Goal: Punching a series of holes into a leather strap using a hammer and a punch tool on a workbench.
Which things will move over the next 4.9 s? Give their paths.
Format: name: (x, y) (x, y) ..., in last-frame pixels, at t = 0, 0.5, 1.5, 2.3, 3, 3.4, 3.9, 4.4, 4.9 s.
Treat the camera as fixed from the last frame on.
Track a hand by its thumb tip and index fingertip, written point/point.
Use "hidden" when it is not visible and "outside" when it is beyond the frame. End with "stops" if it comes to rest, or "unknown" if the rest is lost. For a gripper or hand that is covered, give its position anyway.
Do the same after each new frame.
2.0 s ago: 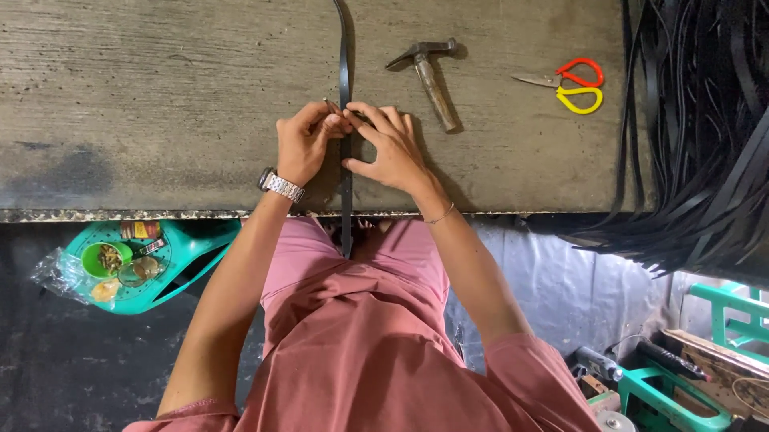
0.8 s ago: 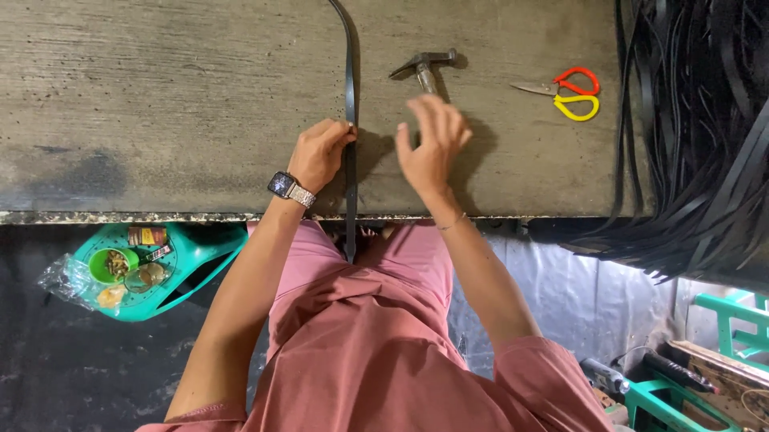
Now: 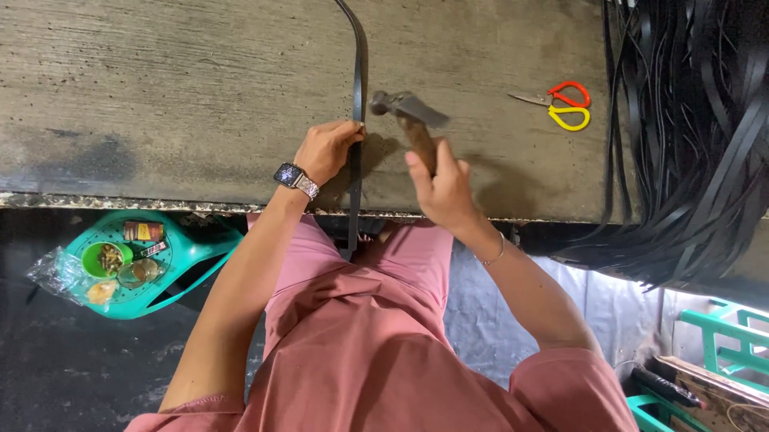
hammer with wooden handle: (417, 132) (430, 120) (465, 101) (465, 101) (465, 101) (463, 98) (401, 119) (396, 140) (456, 89)
thin metal punch: (361, 127) (362, 127) (360, 131) (344, 97) (349, 101) (355, 109) (359, 115) stops
left hand: (355, 130)/(357, 135) (356, 132)/(360, 137) (353, 128)/(358, 131) (352, 104)/(352, 110) (355, 109)/(355, 112) (358, 114)/(355, 123) (353, 118)/(357, 123) (352, 118)/(353, 125) (361, 122)/(356, 122)
right hand: (404, 156)/(421, 160) (423, 159)/(433, 177) (359, 144)/(364, 141) (357, 143)/(361, 121) (359, 144)/(356, 110) (452, 113)/(474, 98) (394, 140)/(407, 139) (398, 157)/(409, 164) (411, 118)/(419, 95)

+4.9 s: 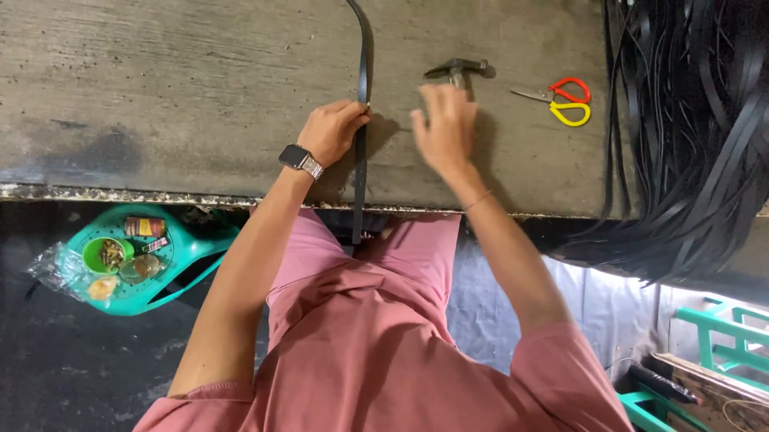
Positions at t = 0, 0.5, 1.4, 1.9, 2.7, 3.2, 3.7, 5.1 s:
hammer with wooden handle: (458, 82) (458, 82) (458, 82) (458, 82) (443, 69) (433, 118) (456, 84) (456, 84)
black leather strap: (362, 130) (362, 126) (361, 123) (362, 127) (362, 127) (362, 127) (362, 126) (363, 112)
thin metal punch: (367, 110) (322, 64) (351, 83) (363, 94) (367, 98) (368, 102) (368, 95) (352, 70)
left hand: (368, 116)/(362, 116) (334, 62)/(337, 76) (355, 88)/(357, 93) (360, 99)/(361, 104) (368, 103)/(363, 106) (364, 105)/(361, 108) (365, 102)/(365, 100) (359, 78)/(358, 83)
right hand: (416, 113)/(424, 91) (363, 128)/(364, 110) (363, 129)/(367, 99) (436, 102)/(462, 79) (429, 100)/(437, 118) (430, 131)/(444, 135) (364, 119)/(373, 110) (363, 115)/(365, 85)

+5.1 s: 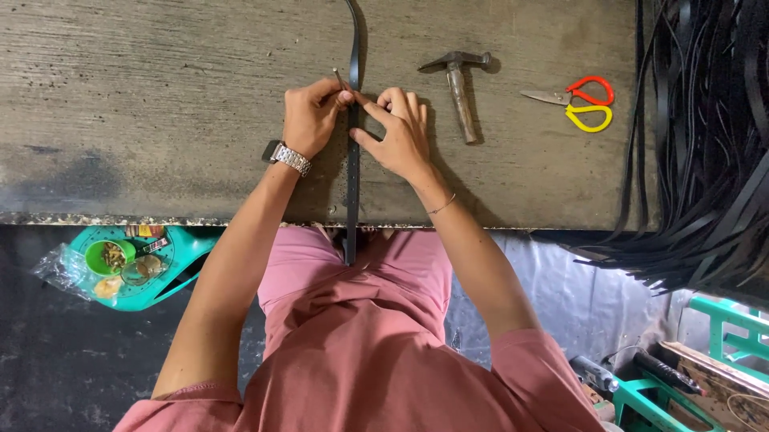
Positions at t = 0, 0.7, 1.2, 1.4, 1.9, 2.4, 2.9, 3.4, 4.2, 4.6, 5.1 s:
hammer with wooden handle: (459, 91) (462, 86) (398, 100) (731, 159) (444, 96) (404, 114) (395, 137) (401, 114) (429, 130) (395, 112) (457, 110)
thin metal punch: (341, 82) (357, 93) (360, 98) (359, 95) (361, 96) (360, 100) (365, 91) (359, 98) (363, 98) stops
left hand: (349, 90)/(348, 96) (359, 102)/(354, 103) (360, 103)/(355, 103) (356, 102)/(353, 103) (361, 105)/(355, 107) stops
right hand: (354, 131)/(355, 98) (457, 103)/(472, 98) (392, 124)/(409, 133) (479, 112)/(494, 100) (432, 120)/(447, 127) (406, 140)/(422, 156) (396, 167)/(413, 178) (399, 142)/(406, 163) (425, 158)/(427, 175) (391, 142)/(402, 168) (434, 153)/(432, 172)

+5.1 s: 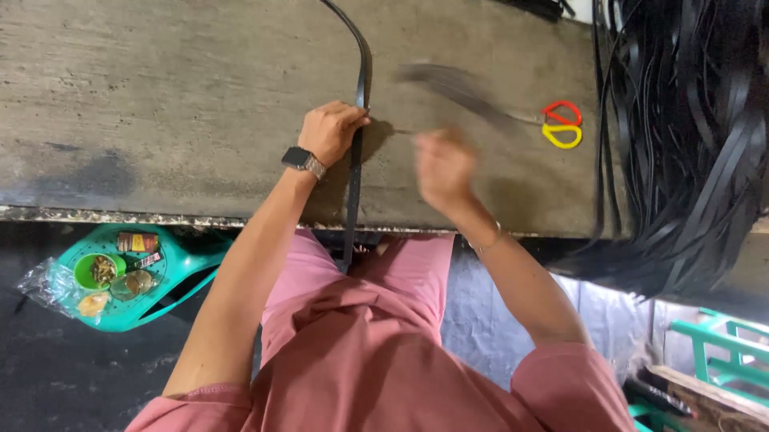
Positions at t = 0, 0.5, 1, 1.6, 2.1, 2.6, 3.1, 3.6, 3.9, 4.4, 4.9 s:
hammer with wooden handle: (452, 110) (458, 91) (439, 105) stops
thin metal punch: (365, 114) (365, 111) (362, 114) (330, 89) (374, 190) (368, 209) (330, 107) (349, 112) (350, 114) (356, 119) (364, 124)
left hand: (367, 118)/(359, 121) (366, 118)/(362, 115) (359, 111)/(357, 111) (335, 96)/(343, 106) (372, 193)/(376, 196) (368, 214)/(366, 215) (341, 112)/(345, 116) (355, 117)/(357, 120) (355, 119)/(359, 122) (354, 127)/(356, 128) (365, 128)/(362, 133)
right hand: (434, 143)/(432, 164) (450, 107)/(466, 110) (358, 134)/(368, 126) (355, 136)/(356, 113) (360, 151)/(357, 127) (362, 166)/(364, 156) (351, 166)/(359, 118) (352, 163)/(360, 115) (352, 163)/(360, 115) (353, 164)/(361, 117) (440, 125)/(454, 114)

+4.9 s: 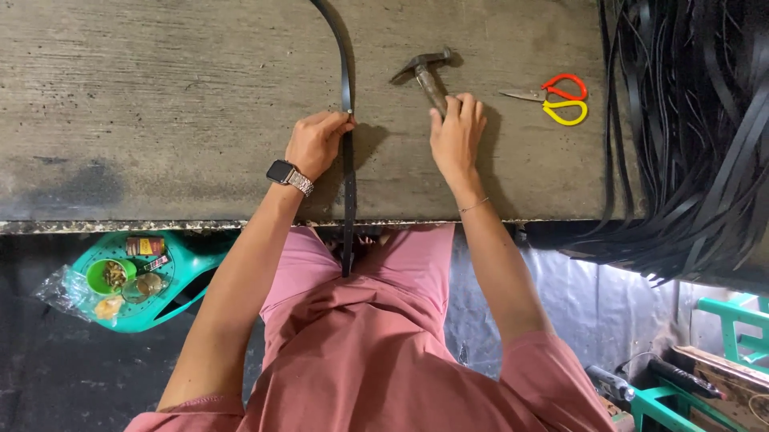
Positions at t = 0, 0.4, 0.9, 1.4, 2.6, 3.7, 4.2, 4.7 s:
hammer with wooden handle: (431, 89) (429, 88) (451, 101) (417, 119) (450, 94) (450, 94) (450, 94) (432, 92)
thin metal punch: (350, 116) (352, 118) (352, 119) (352, 122) (327, 86) (337, 93) (347, 100) (352, 102)
left hand: (351, 121)/(348, 125) (351, 122)/(351, 125) (352, 123)/(351, 125) (352, 125)/(351, 126) (335, 94)/(327, 97) (342, 99)/(339, 100) (349, 109)/(347, 109) (355, 110)/(352, 111)
right hand: (432, 112)/(447, 99) (431, 109)/(440, 121) (434, 141)/(437, 148) (420, 138)/(439, 142) (347, 141)/(349, 103) (348, 144)/(350, 104) (386, 120)/(388, 93) (424, 113)/(433, 118)

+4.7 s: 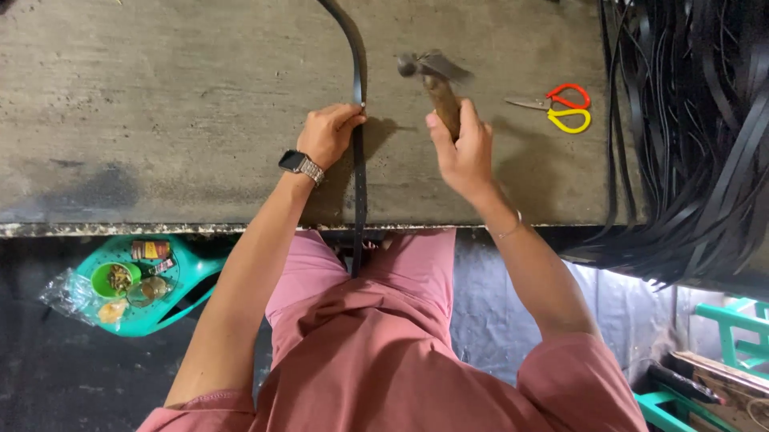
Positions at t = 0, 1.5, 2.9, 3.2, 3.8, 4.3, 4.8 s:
hammer with wooden handle: (442, 98) (461, 113) stops
black leather strap: (359, 137) (358, 146) (379, 134) (377, 136) (364, 141) (369, 151) (362, 152)
thin metal punch: (362, 108) (368, 113) (285, 118) stops
left hand: (364, 116)/(361, 117) (368, 118)/(366, 114) (298, 122)/(303, 123) (366, 163)/(380, 146) (368, 175)/(365, 152) (364, 174)/(365, 152) (359, 171)/(356, 150)
right hand: (435, 118)/(443, 123) (364, 143)/(369, 133) (378, 167)/(373, 149) (386, 195)/(383, 170) (383, 191)/(378, 176) (385, 201)/(376, 176) (381, 200)/(376, 181)

